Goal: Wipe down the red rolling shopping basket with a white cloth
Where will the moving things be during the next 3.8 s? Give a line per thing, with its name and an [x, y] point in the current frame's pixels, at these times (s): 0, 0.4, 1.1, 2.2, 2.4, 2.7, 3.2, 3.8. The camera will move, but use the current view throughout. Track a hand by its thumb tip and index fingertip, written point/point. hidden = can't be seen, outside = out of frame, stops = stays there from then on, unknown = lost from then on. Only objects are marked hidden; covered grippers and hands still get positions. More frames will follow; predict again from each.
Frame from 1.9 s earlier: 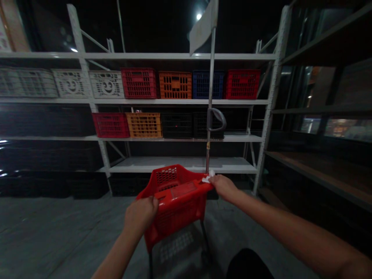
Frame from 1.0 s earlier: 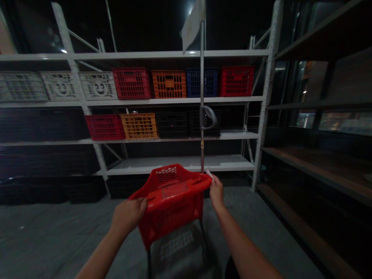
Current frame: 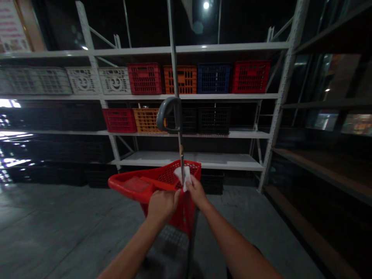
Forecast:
red rolling shopping basket: [170, 192] [170, 193] [181, 191] [187, 192] [187, 190] [187, 192] [191, 193] [198, 194]
white cloth: [184, 177] [180, 144] [193, 180] [193, 149] [191, 144] [191, 186] [198, 188] [185, 198]
left hand: [180, 191]/[174, 199] [185, 197]/[179, 205] [186, 195]/[180, 202] [186, 193]/[181, 202] [184, 193]/[179, 202] [182, 192]/[177, 201] [177, 191]/[174, 198] [156, 194]/[159, 196]
right hand: [190, 181]/[187, 175] [184, 140]/[183, 134] [200, 180]/[196, 178] [195, 146]/[190, 152] [191, 142]/[187, 148] [192, 186]/[188, 182] [202, 194]/[195, 183] [193, 202]/[185, 191]

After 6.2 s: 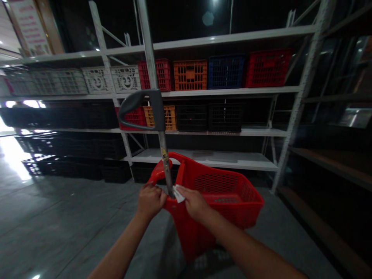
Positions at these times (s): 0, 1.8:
white cloth: [178, 194] [253, 194]
left hand: [164, 191]/[161, 197] [165, 185]/[161, 190]
right hand: [183, 199]/[173, 189] [257, 203]/[251, 193]

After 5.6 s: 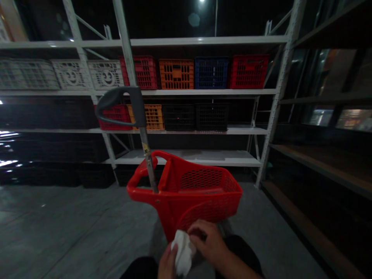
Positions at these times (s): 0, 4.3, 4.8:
white cloth: [183, 251] [196, 235] [175, 195]
right hand: [193, 235]/[188, 231] [196, 230]/[191, 230] [179, 201]/[173, 190]

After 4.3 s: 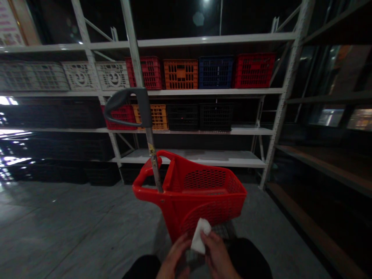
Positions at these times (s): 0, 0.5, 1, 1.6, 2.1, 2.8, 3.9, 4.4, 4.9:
red rolling shopping basket: [191, 195] [192, 196] [188, 196] [185, 194] [186, 192] [182, 188] [180, 190] [183, 189] hidden
white cloth: [201, 235] [179, 194] [222, 196] [214, 195] [171, 189] [209, 206] [209, 213] [192, 225] [223, 193]
left hand: [186, 265]/[189, 242] [162, 186]/[156, 190] [160, 184]/[152, 189] [156, 181]/[150, 184] [156, 179]/[148, 181] [171, 186]/[159, 180] [181, 201]/[167, 192] [175, 202]/[165, 191] unknown
right hand: [201, 229]/[195, 229] [183, 201]/[177, 189] [229, 206]/[221, 193] [223, 203]/[214, 191] [175, 195]/[171, 186] [217, 213]/[208, 202] [214, 218]/[205, 213] [194, 238]/[187, 227] [230, 200]/[220, 192]

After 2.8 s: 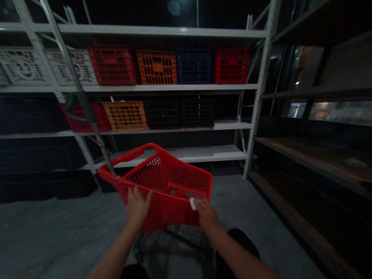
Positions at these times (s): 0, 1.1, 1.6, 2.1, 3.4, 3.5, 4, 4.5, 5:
red rolling shopping basket: [164, 190] [164, 191] [166, 190] hidden [166, 196] [166, 197] [169, 199] [167, 197] [167, 195]
white cloth: [193, 204] [192, 211] [175, 227] [206, 189] [186, 199] [187, 189] [174, 229] [182, 192] [170, 215]
left hand: [150, 190]/[136, 185] [164, 204]/[148, 197] [157, 205]/[146, 195] unknown
right hand: [201, 210]/[192, 200] [197, 216]/[188, 212] [177, 239]/[168, 230] [213, 195]/[203, 188] [191, 201]/[184, 199] [190, 193]/[184, 190] [177, 240]/[169, 236] [189, 193]/[180, 190] [169, 222]/[163, 216]

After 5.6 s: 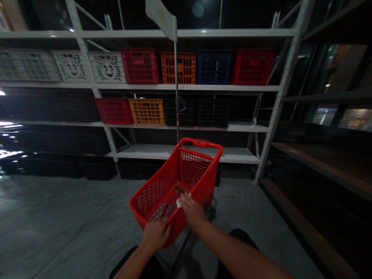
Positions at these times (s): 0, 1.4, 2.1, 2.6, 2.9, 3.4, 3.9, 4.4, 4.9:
white cloth: [181, 201] [228, 159] [220, 178] [229, 160] [226, 172] [215, 174] [207, 168] [204, 186] [217, 172]
left hand: [169, 225]/[168, 222] [175, 194]/[168, 200] [179, 195]/[172, 201] [173, 195]/[167, 201] [168, 194]/[163, 197] [196, 192]/[186, 186] [195, 195]/[185, 187] [193, 196]/[184, 188] [192, 195]/[185, 186]
right hand: [185, 207]/[179, 198] [233, 166]/[228, 157] [221, 184]/[222, 174] [236, 167]/[232, 158] [233, 180]/[227, 170] [220, 174]/[210, 175] [211, 174]/[213, 177] [215, 189]/[203, 187] [220, 182]/[219, 172]

